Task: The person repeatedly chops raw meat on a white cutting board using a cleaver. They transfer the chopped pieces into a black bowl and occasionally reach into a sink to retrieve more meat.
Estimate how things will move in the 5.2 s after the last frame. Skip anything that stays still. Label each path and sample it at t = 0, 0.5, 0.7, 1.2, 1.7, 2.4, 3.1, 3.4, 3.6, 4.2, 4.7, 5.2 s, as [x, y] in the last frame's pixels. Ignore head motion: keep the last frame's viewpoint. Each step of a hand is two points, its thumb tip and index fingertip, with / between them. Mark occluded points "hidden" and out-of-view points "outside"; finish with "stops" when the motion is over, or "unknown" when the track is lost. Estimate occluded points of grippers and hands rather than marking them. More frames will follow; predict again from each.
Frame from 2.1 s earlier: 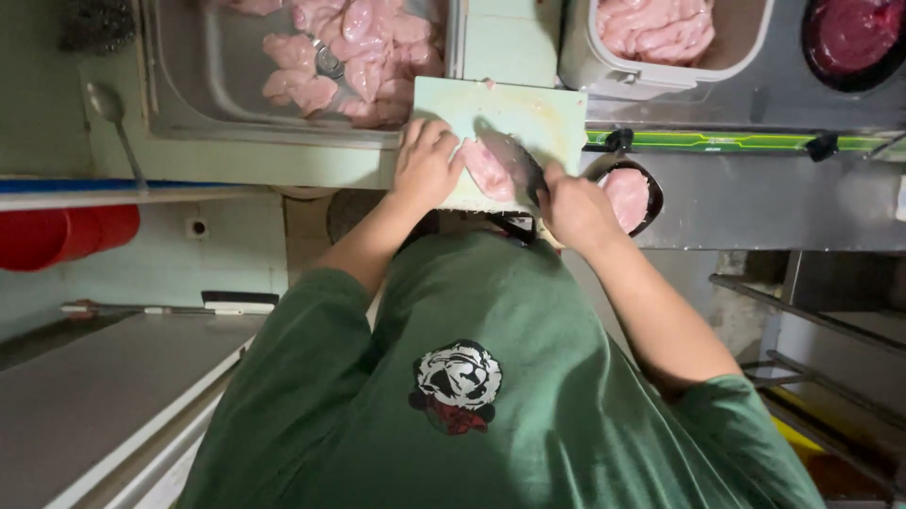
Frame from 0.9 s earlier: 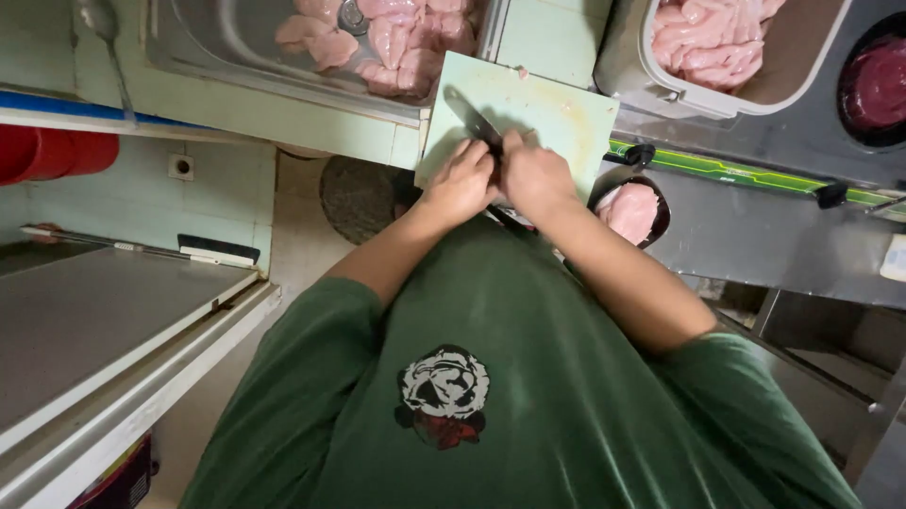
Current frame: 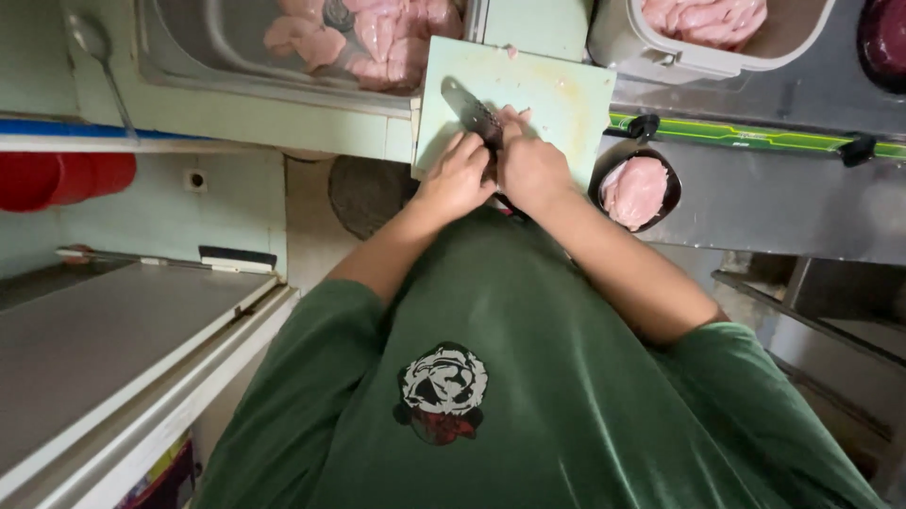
cleaver with perforated blade: [476, 116] [515, 115] [541, 119] [630, 191] [635, 256] [593, 234] [546, 212] [545, 199] [553, 193] [581, 207] [591, 195] [554, 156]
raw chicken piece: [503, 141] [512, 131] [507, 123] [512, 128] outside hidden hidden hidden hidden hidden hidden hidden
large raw chicken piece: hidden hidden outside outside outside outside outside outside [438, 65] [485, 132] [490, 135] [499, 123]
left hand: [487, 175]/[481, 165] [490, 173]/[485, 164] [488, 178]/[496, 152] [507, 127]/[511, 115] outside outside outside outside [440, 50]/[432, 31] [474, 136]/[467, 111] [481, 159]/[473, 149] [492, 146]/[494, 143]
right hand: [500, 156]/[508, 123] [540, 156]/[551, 151] [561, 153]/[577, 147] [627, 216]/[635, 219] [624, 275]/[625, 277] [579, 258]/[583, 279] [537, 240]/[550, 249] [540, 229]/[555, 235] [551, 224]/[566, 230] [582, 227]/[593, 234] [587, 223]/[600, 229] [561, 193]/[578, 196]

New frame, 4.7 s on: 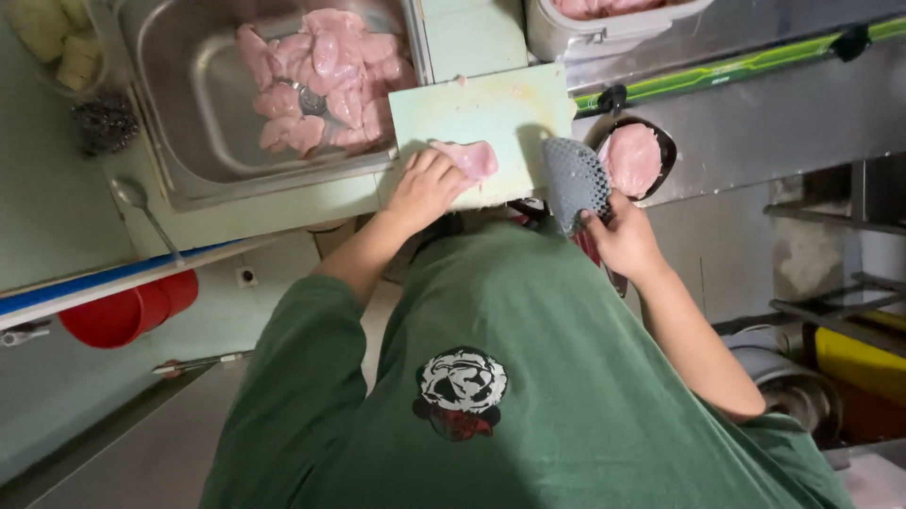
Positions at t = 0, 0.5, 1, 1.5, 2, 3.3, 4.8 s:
cleaver with perforated blade: [578, 184] [530, 160] [488, 161] [459, 149] [457, 155] [448, 131] [618, 158]
large raw chicken piece: [469, 161] [471, 149] [459, 155] [458, 153] [459, 140] [432, 162] [450, 160]
left hand: [467, 185]/[457, 178] [471, 171]/[473, 167] [467, 166]/[456, 161] [452, 182]/[444, 175] [453, 168]/[445, 166] [429, 184]/[417, 161] unknown
right hand: [582, 210]/[598, 212] [548, 191]/[566, 188] [510, 184]/[523, 173] [486, 175]/[487, 160] [474, 181]/[478, 155] [473, 160]/[484, 144] [624, 194]/[634, 195]

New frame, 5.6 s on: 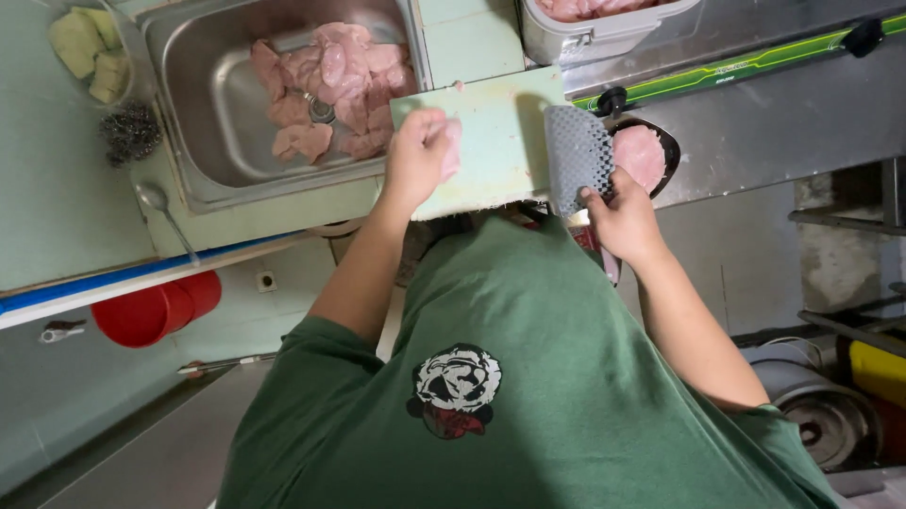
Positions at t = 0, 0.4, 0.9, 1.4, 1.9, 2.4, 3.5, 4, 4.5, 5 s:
cleaver with perforated blade: [579, 161] [580, 168] [582, 182] [549, 168] [517, 155] [509, 113] [559, 207] [601, 184] [506, 158] [455, 133]
large raw chicken piece: [447, 147] [473, 137] [472, 153] [489, 139] [488, 146] [480, 130] [473, 143] [477, 151] [450, 154] [457, 157]
left hand: [447, 134]/[442, 118] [451, 144]/[464, 121] [468, 168]/[464, 146] [494, 165]/[473, 139] [500, 181]/[494, 121] [492, 174]/[488, 113] [476, 123]/[470, 115] [477, 129]/[476, 124] [424, 140]/[417, 134] [462, 164]/[458, 150]
right hand: [587, 190]/[598, 193] [587, 199]/[602, 203] [591, 210]/[604, 213] [555, 191]/[575, 163] [518, 185]/[545, 140] [508, 148]/[544, 107] [568, 236]/[589, 190] [604, 211]/[632, 163] [528, 190]/[545, 178] [480, 154]/[487, 151]

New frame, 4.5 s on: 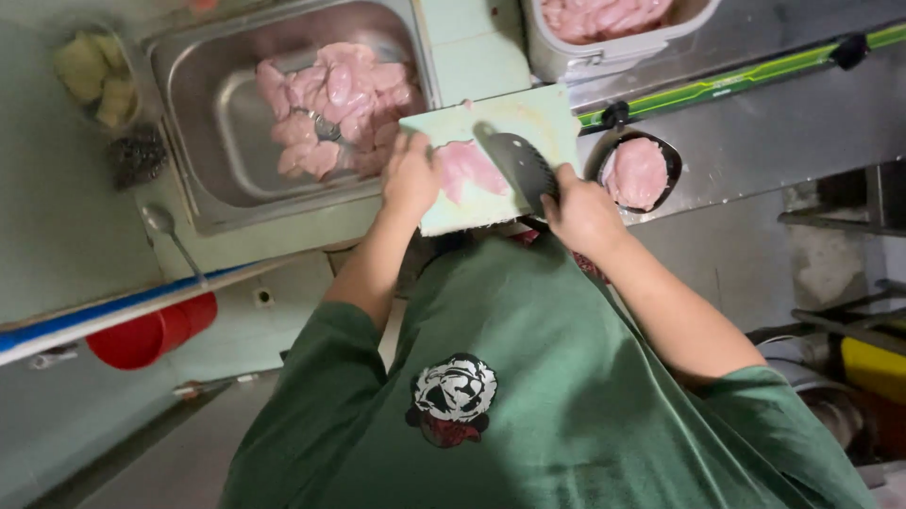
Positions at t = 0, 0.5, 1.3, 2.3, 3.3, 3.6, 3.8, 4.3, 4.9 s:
cleaver with perforated blade: [524, 171] [473, 147] [483, 155] [459, 157] [432, 144] [476, 167] [469, 166] [426, 145] [527, 150]
large raw chicken piece: [467, 168] [474, 171] [470, 164] [460, 181] [443, 173] [444, 181] [442, 178] [438, 178] [487, 163]
left hand: [441, 155]/[432, 149] [477, 177]/[473, 164] [467, 169]/[460, 162] [458, 172]/[453, 167] [444, 185]/[440, 173] [437, 180]/[432, 172] [433, 181]/[426, 173] [431, 183]/[427, 179] [456, 156]/[448, 144]
right hand: [547, 202]/[564, 190] [499, 168]/[505, 164] [510, 181]/[517, 175] [480, 172]/[481, 155] [440, 172]/[448, 163] [493, 196]/[506, 185] [490, 197]/[502, 190] [444, 175]/[453, 165] [543, 177]/[561, 171]

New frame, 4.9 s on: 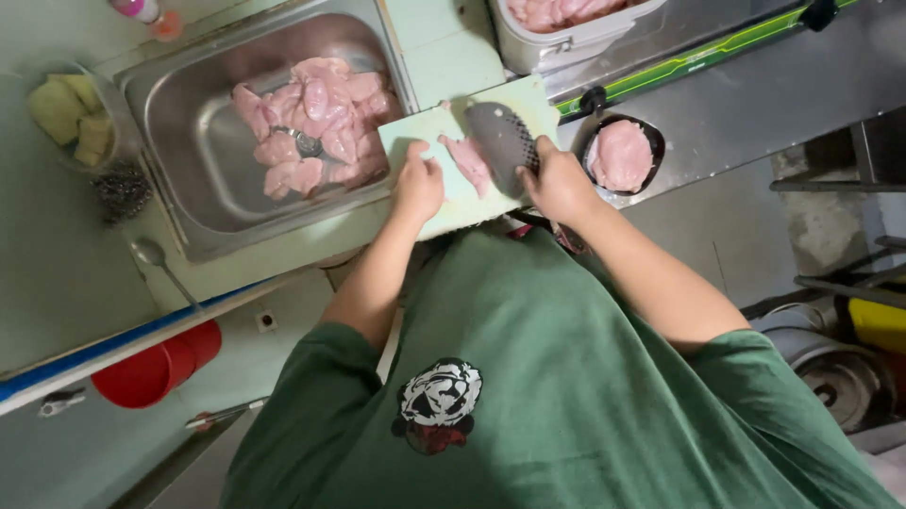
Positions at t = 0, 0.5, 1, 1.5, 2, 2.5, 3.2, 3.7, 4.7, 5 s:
cleaver with perforated blade: [504, 146] [617, 142] [626, 136] [606, 163] [518, 175] [521, 170] [482, 168] [470, 150] [481, 160] [457, 165]
large raw chicken piece: [467, 163] [489, 146] hidden hidden hidden hidden hidden hidden hidden hidden
small raw chicken piece: [307, 175] [307, 175] [307, 175] [307, 175] [282, 176] [365, 124] [469, 178] [464, 177] [458, 180] [443, 178]
left hand: [436, 160]/[426, 148] [494, 159]/[497, 155] unknown
right hand: [523, 170]/[540, 163] [623, 173]/[640, 170] [636, 165]/[647, 162] [611, 191]/[628, 200] [527, 203]/[538, 211] [529, 192]/[543, 194] [504, 192]/[516, 183] [492, 175]/[500, 168] [503, 184]/[512, 178] [486, 183]/[493, 172]

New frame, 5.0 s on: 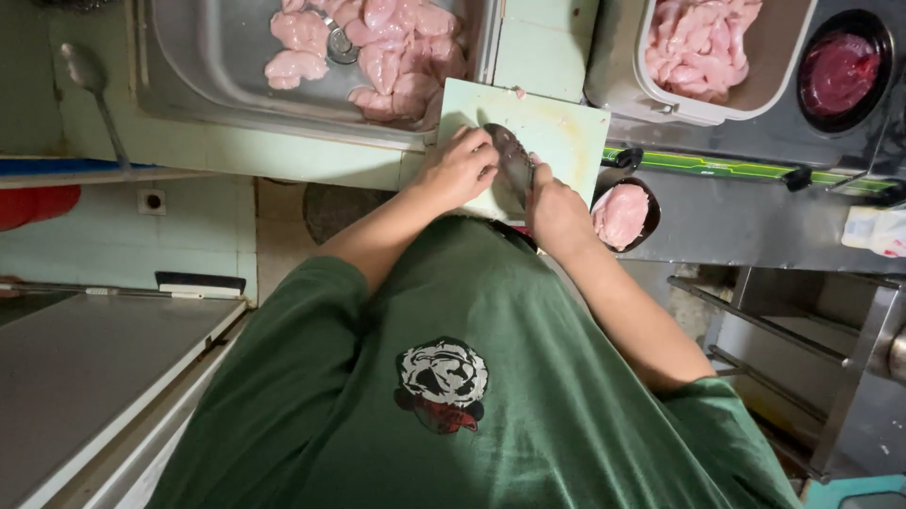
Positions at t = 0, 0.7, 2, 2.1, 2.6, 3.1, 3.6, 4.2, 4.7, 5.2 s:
cleaver with perforated blade: [511, 161] [537, 149] [651, 204] [644, 206] [585, 209] [569, 200] [607, 210] [616, 216] [604, 212] [544, 174]
small raw chicken piece: [293, 68] [293, 68] [293, 68] [293, 68] [293, 75] [397, 69] [554, 145] [572, 153] [556, 184] [530, 175]
left hand: [495, 166]/[488, 166] [488, 170]/[483, 157] outside [594, 5]/outside [304, 81]/[282, 37] [396, 78]/[390, 64] [547, 143]/[536, 130] [564, 140]/[549, 139] [523, 209]/[541, 194] [520, 174]/[513, 164]
right hand: [532, 193]/[541, 184] [548, 181]/[561, 179] [644, 233]/[653, 222] [638, 236]/[647, 249] [584, 237]/[591, 243] [565, 225]/[575, 231] [605, 238]/[612, 242] [617, 244]/[624, 249] [605, 240]/[614, 244] [563, 202]/[572, 199]

